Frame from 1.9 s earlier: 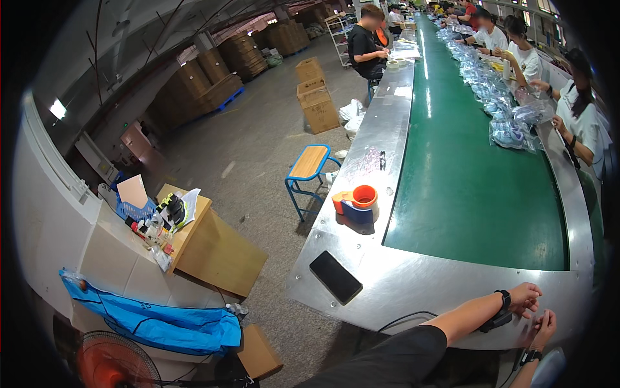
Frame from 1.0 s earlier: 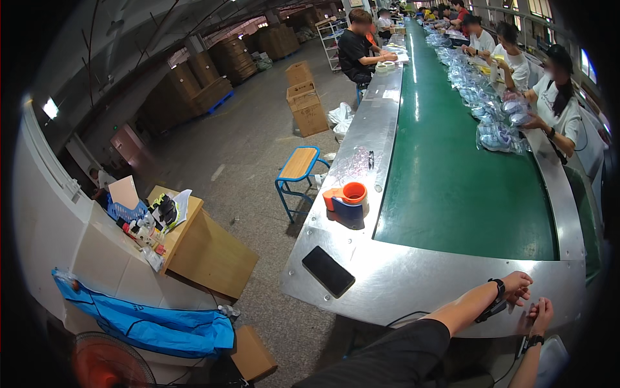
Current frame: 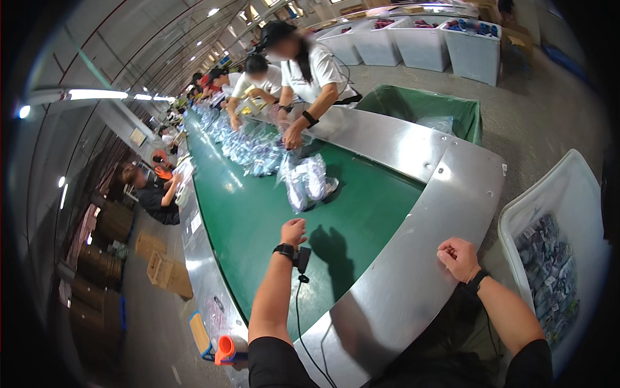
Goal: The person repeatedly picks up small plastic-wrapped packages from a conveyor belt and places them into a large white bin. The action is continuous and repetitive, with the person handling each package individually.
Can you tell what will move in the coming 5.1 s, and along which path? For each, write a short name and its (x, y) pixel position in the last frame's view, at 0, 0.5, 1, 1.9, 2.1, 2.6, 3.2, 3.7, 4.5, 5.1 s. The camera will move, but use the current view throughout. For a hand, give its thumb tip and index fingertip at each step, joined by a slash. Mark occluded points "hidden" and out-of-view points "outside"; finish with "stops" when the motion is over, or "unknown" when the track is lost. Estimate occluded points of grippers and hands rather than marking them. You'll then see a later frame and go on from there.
plastic-wrapped pair of small blue shoes: (308, 181) (307, 186) (332, 208) (423, 280) (484, 299) (547, 301) (563, 323) hidden hidden hidden
left hand: (304, 218)/(304, 219) (286, 176)/(271, 174) (327, 222)/(308, 214) (383, 283)/(382, 262) (430, 295)/(441, 290) (507, 323)/(509, 294) (413, 300)/(414, 283) (397, 302)/(398, 291) (325, 214)/(320, 211) (298, 167)/(288, 163)
right hand: (442, 253)/(443, 252) (439, 261)/(441, 257) (441, 255)/(442, 253) (442, 301)/(448, 276) (444, 331)/(453, 300) (521, 318)/(539, 295) (556, 332)/(569, 317) (556, 311)/(562, 302) (527, 310)/(531, 305) (531, 317)/(534, 316)

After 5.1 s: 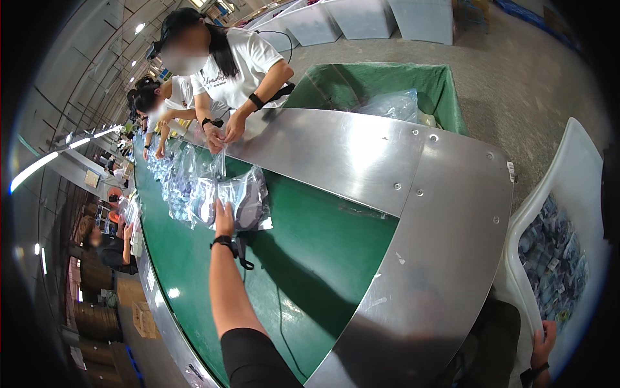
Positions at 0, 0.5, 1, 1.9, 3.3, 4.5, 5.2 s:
plastic-wrapped pair of small blue shoes: (239, 201) (259, 221) (354, 338) (449, 364) hidden hidden hidden
plastic-wrapped pair of small blue shoes: hidden hidden hidden hidden (211, 253) (229, 205) (256, 252)
left hand: (228, 200)/(217, 195) (254, 236)/(248, 234) (322, 339)/(305, 330) (405, 364)/(384, 326) (401, 373)/(402, 355) (255, 215)/(231, 205) (238, 260)/(259, 247)
right hand: (539, 332)/(543, 329) (536, 326)/(540, 319) (534, 321)/(539, 311) (524, 347)/(532, 330) (540, 339)/(544, 327) (538, 316)/(542, 310) (539, 310)/(541, 306)

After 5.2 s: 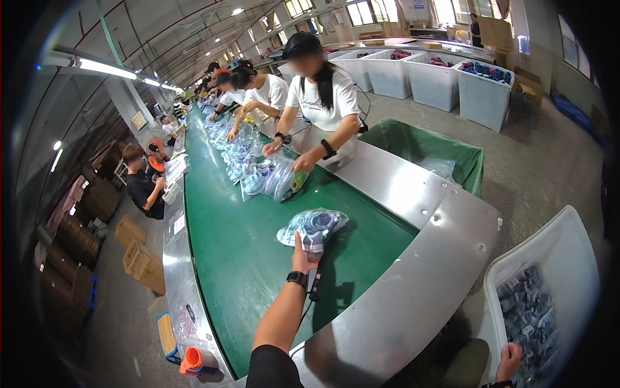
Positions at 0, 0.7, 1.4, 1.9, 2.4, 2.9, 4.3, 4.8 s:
plastic-wrapped pair of small blue shoes: (312, 229) (409, 316) (491, 363) hidden (531, 380) (531, 380) (522, 373) (523, 301)
left hand: (291, 232)/(306, 231) (364, 313)/(382, 308) (423, 372)/(434, 354) (397, 340)/(410, 331) (382, 330)/(391, 325) (372, 324)/(372, 320) (351, 322)/(353, 327) (364, 329)/(364, 329)
right hand: (507, 348)/(509, 346) (480, 350)/(478, 338) (508, 371)/(507, 353) unknown

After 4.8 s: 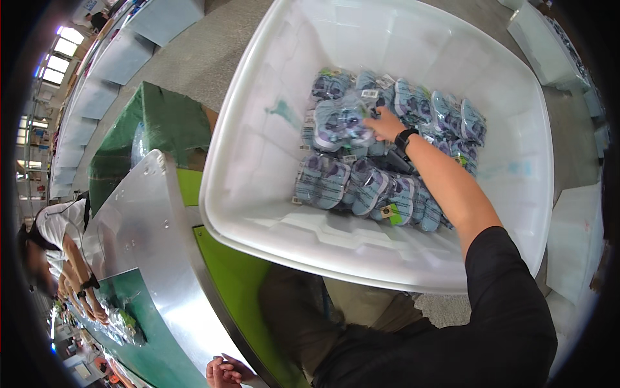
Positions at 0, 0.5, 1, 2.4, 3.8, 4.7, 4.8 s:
plastic-wrapped pair of small blue shoes: (344, 124) hidden hidden hidden (323, 137) stops
plastic-wrapped pair of small blue shoes: (125, 327) (125, 327) (125, 327) (180, 345) (277, 378) (394, 141) (381, 143)
left hand: (215, 364)/(219, 358) (229, 356)/(234, 346) (181, 343)/(186, 335) (179, 352)/(167, 346) outside/(229, 346) (229, 368)/(224, 355) (229, 369)/(224, 355)
right hand: (363, 125)/(380, 110) (368, 165)/(366, 161) (346, 222)/(346, 207) (338, 239)/(337, 215) (310, 357)/(284, 314) (422, 144)/(441, 124) (417, 149)/(433, 126)

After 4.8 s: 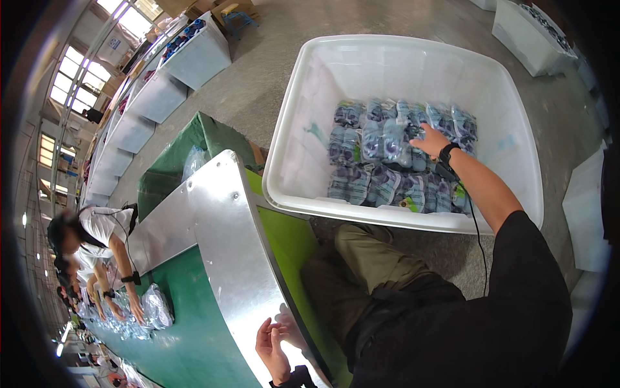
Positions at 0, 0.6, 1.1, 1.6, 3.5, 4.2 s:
plastic-wrapped pair of small blue shoes: (387, 143) hidden hidden hidden hidden (383, 157)
plastic-wrapped pair of small blue shoes: (157, 307) (157, 307) (157, 307) (163, 303) (209, 327) (333, 274)
left hand: (274, 328)/(270, 319) (245, 322)/(241, 314) (196, 304)/(186, 306) (189, 302)/(173, 307) (208, 322)/(212, 306) (287, 287)/(310, 267)
right hand: (412, 141)/(423, 125) (386, 202)/(385, 197) (388, 198)/(390, 194) (386, 200)/(391, 197) (363, 192)/(358, 187) (347, 242)/(336, 243)

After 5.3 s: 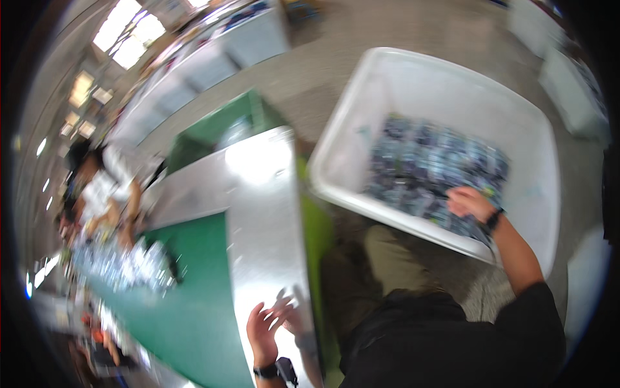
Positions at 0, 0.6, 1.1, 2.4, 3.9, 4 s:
plastic-wrapped pair of small blue shoes: (158, 266) (158, 266) (168, 267) (226, 277) (488, 210) (489, 209)
left hand: (257, 314)/(263, 303) (194, 284)/(194, 282) (164, 274)/(160, 279) (212, 292)/(209, 284) (314, 301)/(299, 281) (309, 302)/(295, 282)
right hand: (454, 194)/(450, 196) (434, 208)/(433, 208) (441, 211)/(443, 213) (426, 214)/(427, 211) (486, 217)/(494, 201) (489, 212)/(497, 195)

